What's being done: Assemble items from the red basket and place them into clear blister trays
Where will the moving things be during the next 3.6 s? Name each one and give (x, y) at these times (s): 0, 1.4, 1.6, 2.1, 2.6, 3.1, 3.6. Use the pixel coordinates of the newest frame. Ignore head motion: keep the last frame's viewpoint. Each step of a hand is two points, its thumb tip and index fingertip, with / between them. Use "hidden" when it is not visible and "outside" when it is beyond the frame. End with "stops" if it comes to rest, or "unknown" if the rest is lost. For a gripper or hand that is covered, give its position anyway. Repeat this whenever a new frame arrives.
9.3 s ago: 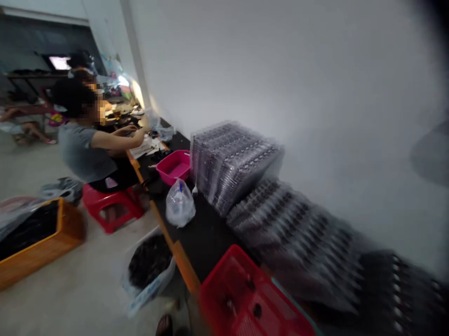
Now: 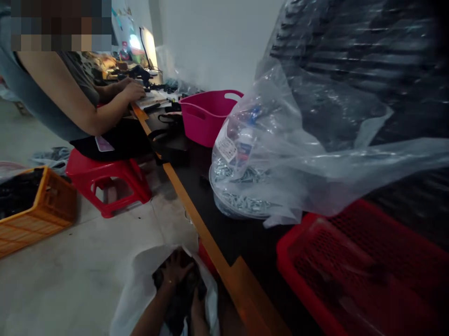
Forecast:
bunch of small black parts: hidden hidden (177, 300) outside hidden hidden hidden

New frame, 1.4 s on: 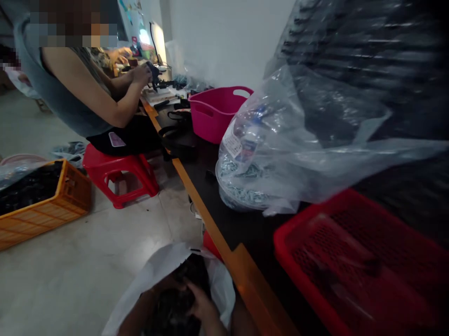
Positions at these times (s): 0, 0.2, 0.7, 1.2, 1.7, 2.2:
bunch of small black parts: hidden (181, 283) (188, 328) hidden hidden hidden

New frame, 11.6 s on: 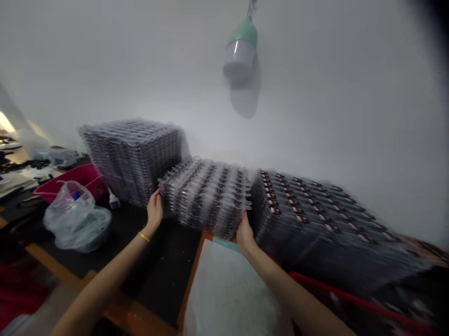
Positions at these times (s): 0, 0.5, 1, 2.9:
left hand: (159, 196)/(161, 190) (161, 193)/(162, 192) (162, 191)/(162, 192) (162, 213)/(165, 214)
right hand: (243, 209)/(233, 209) (241, 213)/(231, 213) (246, 211)/(245, 202) unknown

